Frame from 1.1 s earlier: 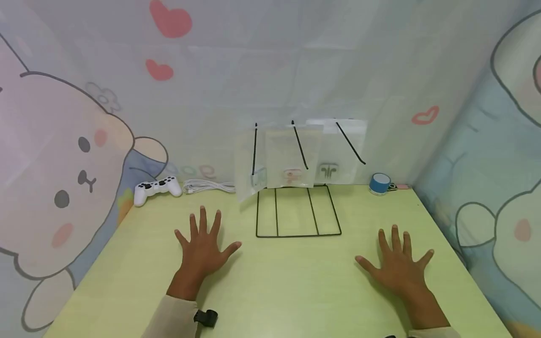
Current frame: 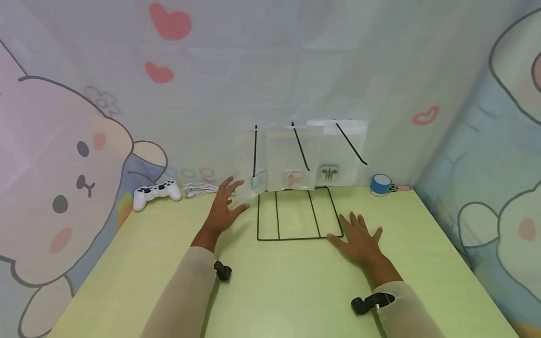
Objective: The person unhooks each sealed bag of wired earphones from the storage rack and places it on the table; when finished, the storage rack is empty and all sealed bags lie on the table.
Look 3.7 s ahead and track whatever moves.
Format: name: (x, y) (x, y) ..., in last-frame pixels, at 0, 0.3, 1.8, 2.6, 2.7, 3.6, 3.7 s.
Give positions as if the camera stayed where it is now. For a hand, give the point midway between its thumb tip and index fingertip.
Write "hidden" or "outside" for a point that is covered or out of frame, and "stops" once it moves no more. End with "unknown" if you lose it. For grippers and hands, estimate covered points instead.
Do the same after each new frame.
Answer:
clear sealed bag of blue earphones: (251, 167) (251, 167) (242, 168) (239, 174) (236, 175) (228, 179) (227, 181)
left hand: (247, 191) (249, 184) (243, 170) (238, 175) (236, 175) (226, 182) (224, 183)

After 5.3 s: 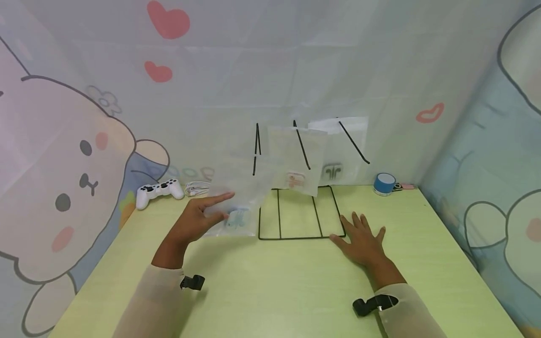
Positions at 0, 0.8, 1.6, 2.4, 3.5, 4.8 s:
clear sealed bag of blue earphones: (239, 195) (244, 207) (245, 211) (244, 219) (233, 212) (230, 214)
left hand: (232, 203) (238, 214) (236, 220) (235, 227) (227, 212) (226, 215)

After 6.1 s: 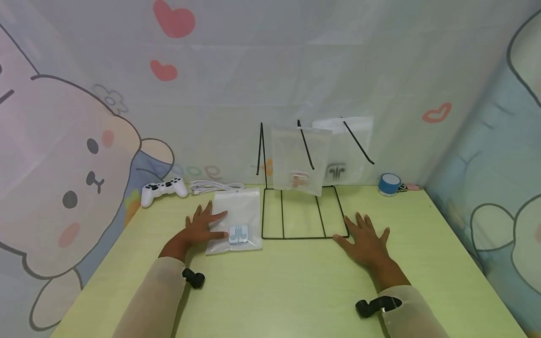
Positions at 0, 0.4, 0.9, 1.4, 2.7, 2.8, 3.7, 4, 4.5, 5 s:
clear sealed bag of pink earphones: (300, 161) (300, 161) (300, 161) (300, 161) (300, 161) (300, 161) (303, 165) (305, 168) (306, 174) (309, 179)
left hand: (229, 220) (229, 216) (240, 206) (258, 192) (284, 181) (285, 181) (298, 179) (299, 180) (299, 183) (300, 187)

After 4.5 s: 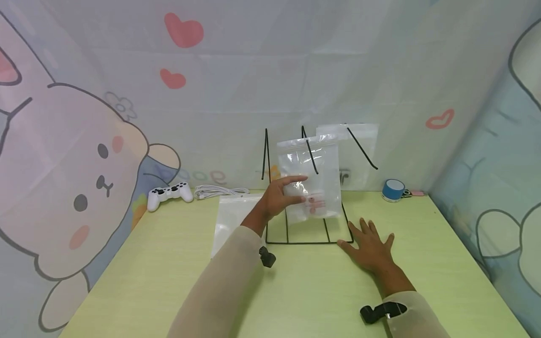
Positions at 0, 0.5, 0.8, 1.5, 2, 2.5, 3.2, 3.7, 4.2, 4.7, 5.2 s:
clear sealed bag of pink earphones: (310, 178) (313, 183) (313, 185) (314, 196) (314, 202) (315, 208) (314, 213) (311, 217) (302, 220) (279, 216) (262, 215)
left hand: (303, 187) (304, 191) (304, 194) (304, 204) (303, 210) (304, 216) (303, 221) (298, 224) (291, 222) (271, 217) (255, 215)

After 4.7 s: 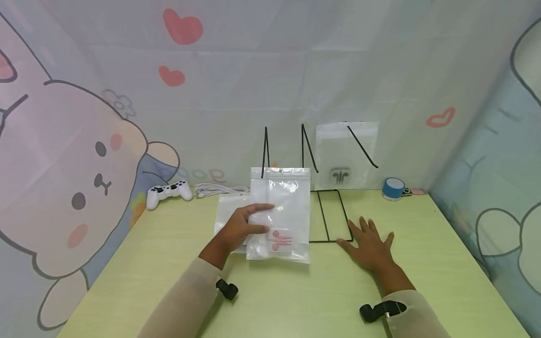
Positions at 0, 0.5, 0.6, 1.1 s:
clear sealed bag of pink earphones: (279, 215) (262, 214) (256, 213) (235, 213)
left hand: (270, 216) (254, 214) (249, 214) (230, 211)

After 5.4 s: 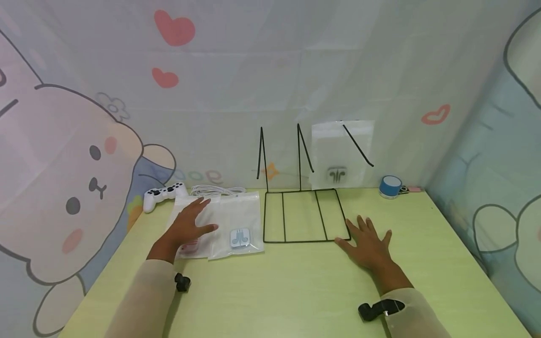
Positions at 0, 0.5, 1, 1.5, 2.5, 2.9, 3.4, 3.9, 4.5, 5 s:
left hand: (216, 210) (234, 212) (253, 213) (272, 216) (287, 219) (286, 222) unknown

